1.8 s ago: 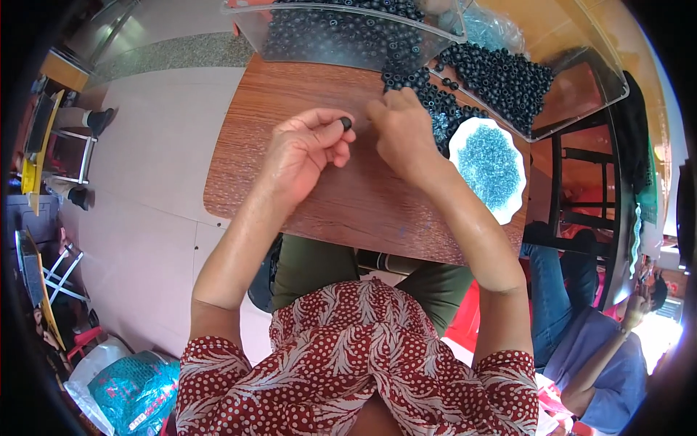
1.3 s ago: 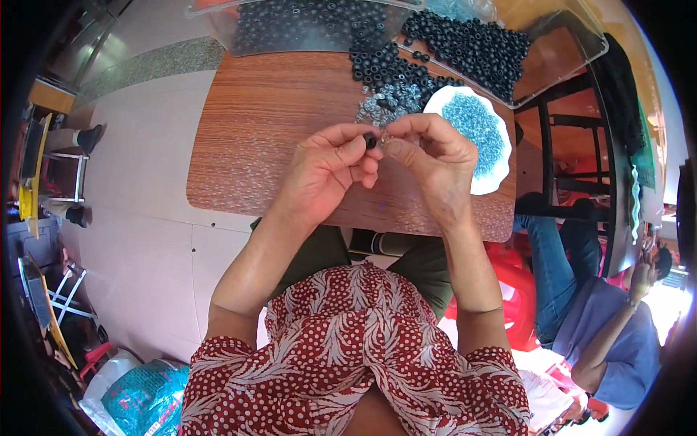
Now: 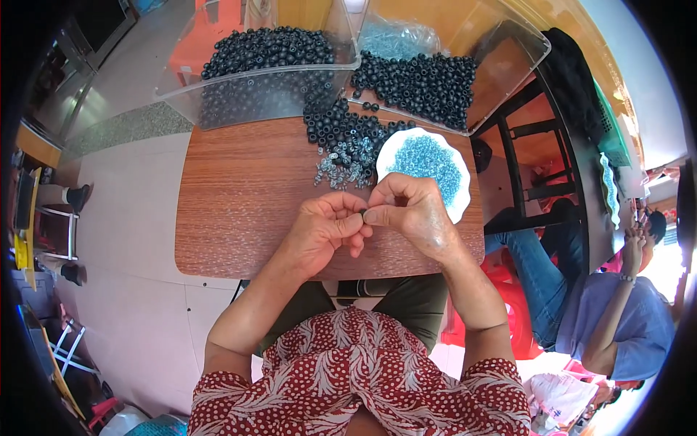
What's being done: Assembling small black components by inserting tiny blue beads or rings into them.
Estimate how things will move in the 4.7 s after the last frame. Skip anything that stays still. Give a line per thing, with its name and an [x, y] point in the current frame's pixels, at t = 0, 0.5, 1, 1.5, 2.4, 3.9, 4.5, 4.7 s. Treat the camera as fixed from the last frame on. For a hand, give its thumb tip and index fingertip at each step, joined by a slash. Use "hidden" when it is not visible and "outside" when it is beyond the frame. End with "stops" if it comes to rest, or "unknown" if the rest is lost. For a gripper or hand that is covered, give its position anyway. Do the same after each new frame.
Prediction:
black round socket piece: [363, 215] [349, 180] [343, 175] [341, 174] [402, 272] [414, 310] [398, 309] [388, 288]
small black plug piece: hidden hidden hidden [381, 144] [412, 276] [422, 312] hidden hidden
left hand: [359, 214]/[366, 210] [342, 178]/[352, 177] [337, 173]/[347, 171] [335, 173]/[343, 170] [394, 272]/[403, 264] [413, 311]/[416, 305] [399, 313]/[404, 308] [388, 291]/[394, 286]
right hand: [372, 215]/[377, 209] [382, 89]/[377, 82] [373, 85]/[369, 81] [388, 151]/[387, 137] [417, 281]/[421, 273] [423, 314]/[425, 296] [401, 311]/[407, 296] [392, 295]/[397, 278]

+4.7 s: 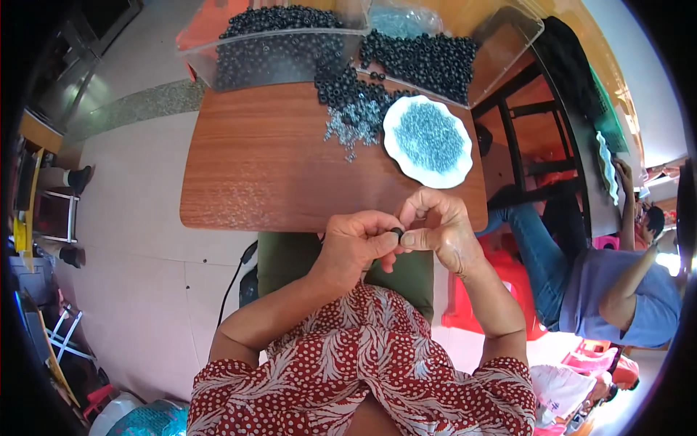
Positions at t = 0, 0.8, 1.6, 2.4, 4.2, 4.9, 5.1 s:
black round socket piece: hidden hidden hidden [349, 141] [321, 170] [325, 173] [327, 173]
left hand: [396, 235]/[402, 232] [289, 11]/outside [311, 109]/[312, 100] [337, 138]/[349, 138] [313, 168]/[323, 165] [317, 173]/[327, 167] [319, 173]/[329, 168]
right hand: [400, 241]/[405, 223] [409, 97]/[408, 96] [382, 134]/[381, 131] [355, 146]/[353, 132] [364, 179]/[358, 164] [357, 181]/[355, 173] [359, 178]/[358, 171]

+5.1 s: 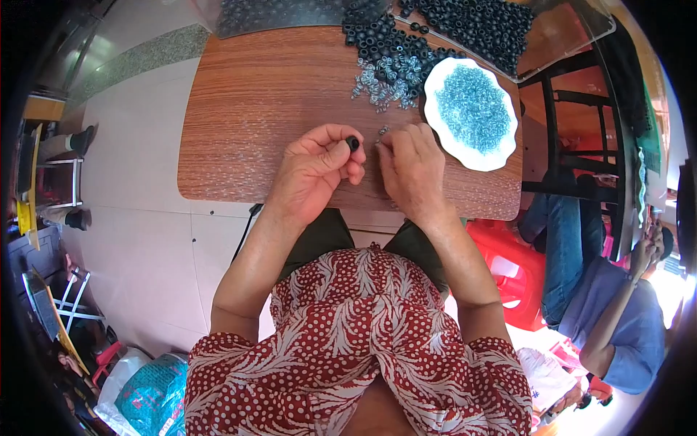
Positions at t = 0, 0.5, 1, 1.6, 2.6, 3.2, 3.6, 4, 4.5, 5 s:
black round socket piece: [352, 143] [382, 150] [385, 153] [394, 138] [372, 103] [370, 100] [368, 101] [388, 122] [400, 143] [409, 152]
tiny translucent blue ring: [376, 144] [390, 152] hidden hidden [373, 103] [371, 99] [369, 101] [389, 122] [402, 143] [411, 153]
small black plug piece: hidden hidden hidden hidden hidden hidden [438, 60] [436, 116] [426, 144] [422, 156]
left hand: [342, 142]/[355, 135] [374, 148]/[383, 141] [384, 154]/[392, 146] [387, 136]/[400, 132] [365, 101]/[375, 99] [361, 99]/[373, 95] [361, 99]/[372, 95] [378, 120]/[389, 117] [390, 141]/[402, 138] [399, 150]/[411, 142]
right hand: [388, 147]/[388, 140] [401, 156]/[402, 145] [397, 154]/[402, 149] [399, 143]/[410, 139] [431, 47]/[427, 43] [435, 43]/[431, 37] [440, 57]/[432, 52] [437, 122]/[434, 101] [427, 151]/[427, 134] [426, 165]/[433, 151]

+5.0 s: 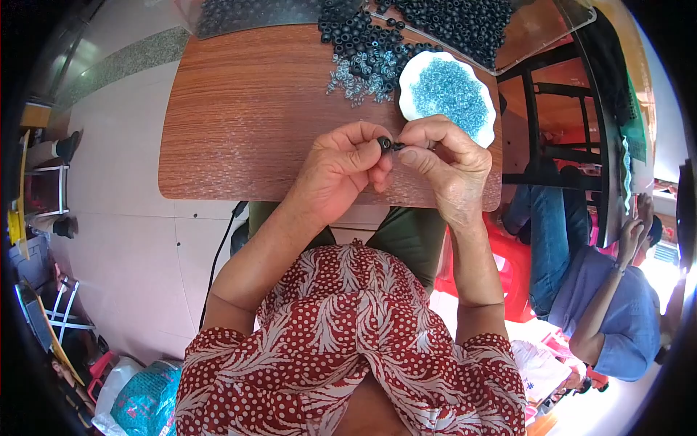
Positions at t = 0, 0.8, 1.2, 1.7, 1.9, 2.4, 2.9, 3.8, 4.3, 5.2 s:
black round socket piece: [384, 144] [391, 151] [393, 152] [399, 152] [399, 150] [402, 151] [406, 153] [416, 167] [392, 179] hidden
small black plug piece: [397, 146] [398, 151] [400, 152] [405, 152] [408, 150] [410, 150] [413, 154] [421, 167] hidden hidden
left hand: [374, 141]/[387, 134] [385, 151]/[393, 144] [389, 153]/[394, 147] [392, 151]/[398, 148] [392, 148]/[398, 146] [395, 148]/[400, 148] [398, 150]/[404, 151] [410, 161]/[415, 168] [387, 174]/[392, 174] outside
right hand: [402, 155]/[408, 141] [405, 155]/[407, 149] [407, 155]/[406, 146] [412, 147]/[410, 146] [415, 143]/[409, 141] [418, 142]/[411, 141] [421, 147]/[416, 143] [423, 163]/[411, 154] [397, 180]/[389, 170] [375, 111]/[370, 102]

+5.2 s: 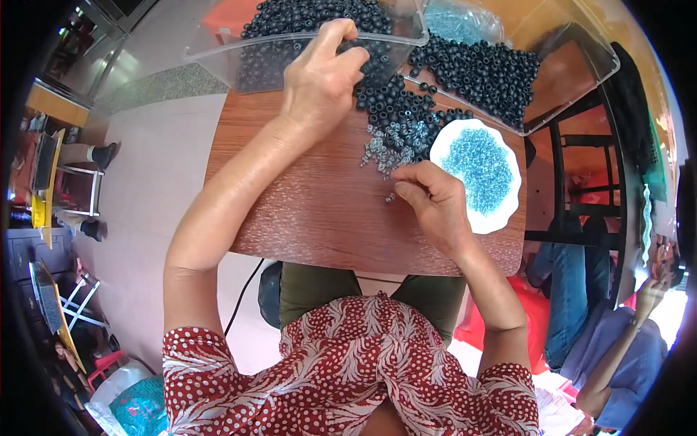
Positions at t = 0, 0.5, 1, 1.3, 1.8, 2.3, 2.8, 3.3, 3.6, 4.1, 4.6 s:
black round socket piece: hidden hidden hidden hidden hidden [338, 171] [325, 149] [314, 148] [321, 168] [379, 207] [393, 219]
tiny translucent blue ring: hidden hidden hidden hidden [374, 182] [374, 182] [374, 182] [382, 190] [387, 196] [397, 208] [404, 222]
left hand: [352, 63]/[364, 51] [358, 114]/[360, 103] [339, 124]/[339, 121] [335, 121]/[334, 118] [340, 144]/[341, 143] [339, 170]/[345, 160] [325, 152]/[329, 146] [316, 149]/[316, 140] [314, 168]/[324, 160] [371, 206]/[386, 195] [387, 219]/[399, 212]
right hand: [403, 186]/[399, 177] [407, 202]/[405, 194] [405, 210]/[403, 199] [402, 207]/[400, 195] [405, 205]/[408, 200] [401, 193]/[397, 184] [394, 190]/[392, 184] [346, 168]/[334, 159] [366, 184]/[364, 181] [405, 214]/[406, 204] [409, 232]/[415, 225]

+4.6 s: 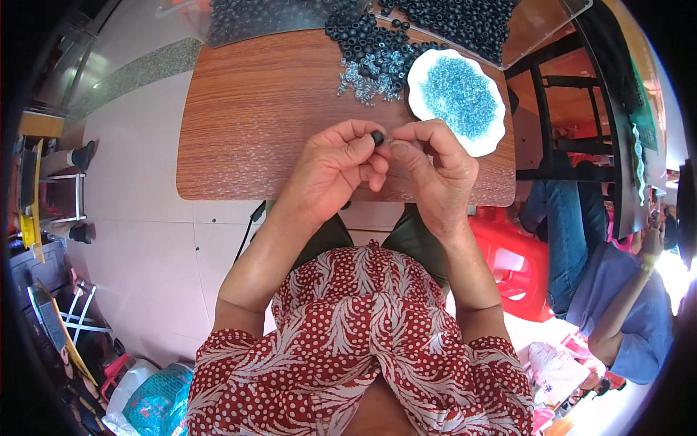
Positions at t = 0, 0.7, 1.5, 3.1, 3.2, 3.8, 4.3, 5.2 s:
black round socket piece: [377, 137] [382, 146] [353, 119] [343, 117] [346, 118] [376, 134] [392, 145] [415, 178]
tiny translucent blue ring: [389, 141] [373, 131] [355, 120] [345, 117] [348, 118] hidden hidden hidden
small black plug piece: hidden hidden hidden [370, 114] [369, 116] [386, 136] [399, 146] hidden
left hand: [370, 136]/[383, 130] [376, 147]/[385, 139] [345, 118]/[356, 119] [334, 115]/[345, 114] [336, 116]/[348, 115] [369, 135]/[377, 128] [390, 147]/[393, 140] [407, 171]/[410, 180]
right hand: [395, 149]/[401, 138] [395, 153]/[397, 146] [374, 92]/[377, 91] [374, 123]/[375, 106] [375, 124]/[376, 107] [391, 140]/[391, 125] [403, 147]/[406, 135] [416, 179]/[409, 166]

